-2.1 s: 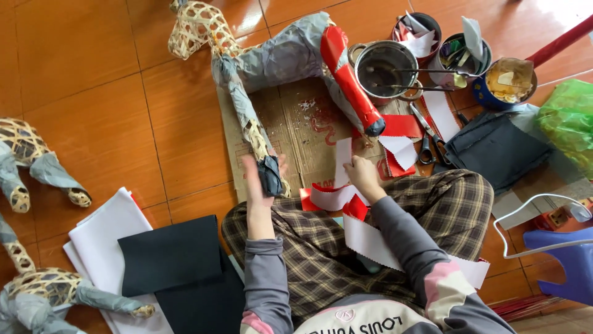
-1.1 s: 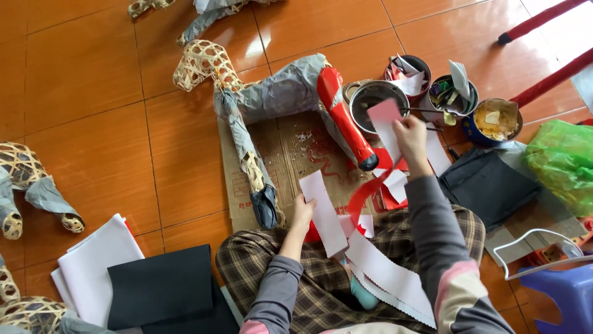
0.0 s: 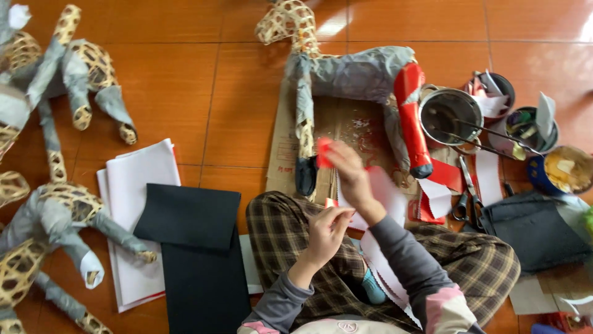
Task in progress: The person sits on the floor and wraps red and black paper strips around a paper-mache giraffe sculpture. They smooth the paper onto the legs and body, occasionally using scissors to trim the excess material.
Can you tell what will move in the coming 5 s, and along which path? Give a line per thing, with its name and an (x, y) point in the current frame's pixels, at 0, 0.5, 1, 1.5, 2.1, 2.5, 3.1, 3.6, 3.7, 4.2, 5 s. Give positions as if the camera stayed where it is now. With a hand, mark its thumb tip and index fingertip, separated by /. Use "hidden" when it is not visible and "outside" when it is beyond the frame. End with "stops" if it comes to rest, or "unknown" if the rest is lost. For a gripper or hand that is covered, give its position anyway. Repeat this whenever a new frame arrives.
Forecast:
long red paper strip with white back: (378, 190) (350, 188) (360, 179) (353, 183) (312, 170) (305, 167) (298, 167) (238, 130) (241, 117) (389, 166) (363, 159)
left hand: (349, 210)/(352, 209) (303, 176)/(298, 167) (304, 171)/(296, 160) (317, 173)/(305, 162) (317, 169)/(310, 156) (298, 167)/(266, 146) (309, 176)/(308, 176) (271, 144)/(231, 136) (272, 135)/(229, 125) (315, 154)/(310, 144) (327, 170)/(313, 146)
right hand: (336, 162)/(324, 155) (327, 192)/(319, 196) (330, 173)/(329, 176) (329, 175)/(326, 186) (310, 148)/(301, 164) (308, 153)/(304, 162) (304, 152)/(302, 162) (303, 152)/(303, 159) (302, 154)/(311, 154) (330, 156)/(330, 161) (312, 141)/(310, 150)

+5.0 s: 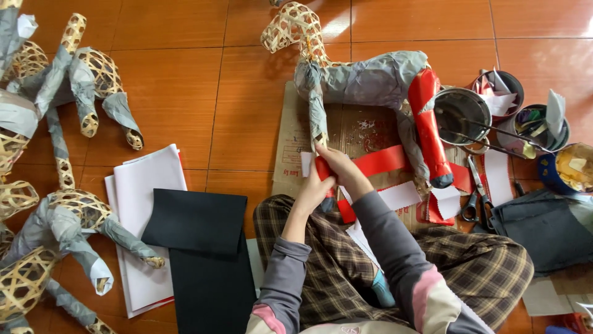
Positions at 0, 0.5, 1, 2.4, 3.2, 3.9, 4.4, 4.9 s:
long red paper strip with white back: (371, 163) (278, 135) (375, 124) (310, 146) (327, 74) (326, 137) (316, 141) (316, 140)
left hand: (335, 175)/(321, 151) (284, 132)/(253, 109) (351, 146)/(347, 120) (333, 163)/(319, 140) (344, 88)/(335, 74) (331, 138)/(314, 129) (334, 134)/(323, 126) (325, 130)/(291, 113)
right hand: (318, 146)/(316, 154) (307, 144)/(314, 140) (324, 146)/(329, 152) (309, 140)/(315, 145) (320, 143)/(323, 135) (332, 138)/(333, 146) (308, 127)/(316, 134) (308, 127)/(312, 124)

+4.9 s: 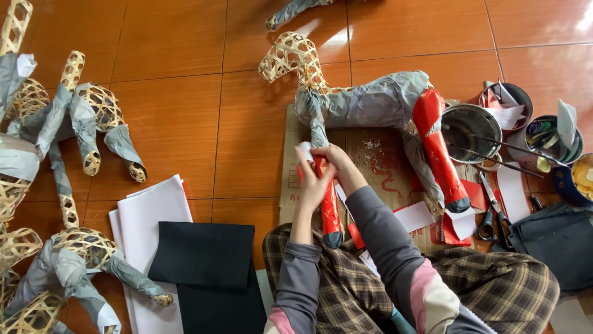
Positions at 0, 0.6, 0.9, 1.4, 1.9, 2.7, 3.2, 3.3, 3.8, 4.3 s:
long red paper strip with white back: (321, 169) (327, 161) (325, 166) (328, 181) (327, 170) (326, 179) stops
thin glue brush: (500, 162) (500, 162) (500, 162) (500, 162) (500, 162) (487, 155) (460, 171) (457, 168) (394, 160) (320, 150)
left hand: (331, 163)/(294, 146) (336, 122)/(313, 100) (330, 141)/(315, 138) (329, 150)/(313, 134) (320, 134)/(293, 120) (316, 133)/(310, 118) (324, 134)/(318, 122) (320, 134)/(317, 123) (306, 134)/(305, 122) (312, 152)/(302, 126)
right hand: (312, 154)/(315, 150) (330, 142)/(330, 147) (331, 140)/(335, 149) (324, 136)/(322, 151) (313, 125)/(311, 133) (490, 160)/(488, 160) (461, 186)/(462, 178) (463, 184)/(462, 178) (439, 164)/(430, 150) (348, 167)/(340, 157)

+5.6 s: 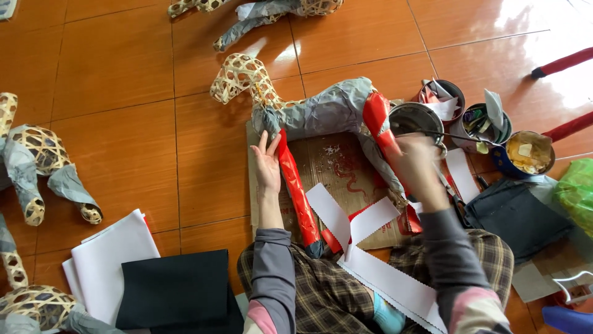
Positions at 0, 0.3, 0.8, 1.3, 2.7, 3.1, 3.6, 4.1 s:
paper-mache animal sculpture with red legs: (321, 113) (322, 112) (322, 112) (323, 112) (322, 115) (322, 114) (330, 110) (191, 61)
long red paper strip with white back: (295, 187) (296, 189) (297, 192) (297, 193) (299, 197) (297, 191) (310, 158) (324, 188)
left hand: (250, 148)/(264, 131) (247, 150)/(262, 132) (286, 152)/(272, 150) (286, 154)/(269, 148) (293, 154)/(274, 147) (276, 157)/(272, 157) (311, 190)/(290, 182) (246, 284)/(268, 258)
right hand: (393, 154)/(393, 145) (277, 151)/(289, 151) (291, 142)/(293, 148) (294, 147)/(293, 154) (265, 138)/(276, 146) (301, 146)/(285, 155) (318, 194)/(317, 173) (385, 272)/(342, 231)

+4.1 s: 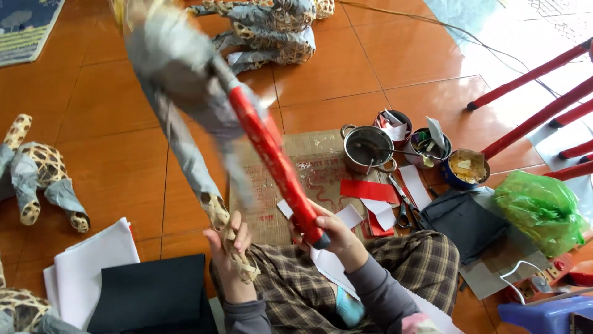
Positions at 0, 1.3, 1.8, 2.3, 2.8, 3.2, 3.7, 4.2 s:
paper-mache animal sculpture with red legs: (181, 70) (258, 148) stops
long red paper strip with white back: (273, 162) (318, 208) stops
black paper square: (463, 225) (463, 225) (463, 225) (463, 225) (463, 224) (438, 208) (324, 226) (312, 237)
stack of black paper squares: (464, 227) (464, 227) (464, 227) (464, 227) (464, 226) (439, 210) (421, 209) (421, 209)
right hand: (316, 221)/(290, 199) (436, 290)/(400, 262) (476, 290)/(417, 251) (367, 216)/(365, 210) (440, 214)/(449, 220) (420, 203)/(421, 204) (319, 254)/(325, 251) (335, 247)/(333, 220)

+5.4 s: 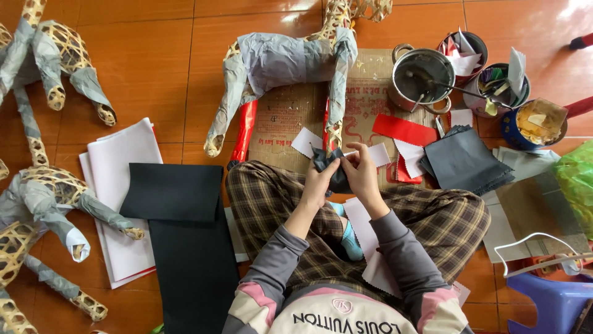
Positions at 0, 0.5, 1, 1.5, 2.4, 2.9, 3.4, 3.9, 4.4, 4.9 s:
black paper square: (332, 171) (341, 176) (348, 171) (337, 166) (335, 165) (334, 167) (340, 162) (339, 147) (332, 143) (332, 147)
long red paper strip with serrated white back: (367, 232) (367, 232) (367, 232) (367, 232) (367, 232) (376, 247) (384, 201) (405, 146) (385, 180) (404, 165)
left hand: (343, 156)/(331, 153) (355, 156)/(330, 133) (352, 159)/(337, 146) (352, 154)/(341, 142) (347, 154)/(340, 152) (344, 157)/(339, 155) (344, 156)/(340, 155) (345, 148)/(341, 144) (339, 147)/(338, 138) (324, 129)/(335, 139)
right hand: (341, 160)/(346, 146) (345, 155)/(346, 145) (344, 181)/(344, 183) (338, 156)/(343, 152) (346, 168)/(358, 147) (362, 215)/(370, 194) (369, 155)/(369, 156) (413, 83)/(417, 81) (396, 70)/(399, 71) (367, 133)/(366, 104)

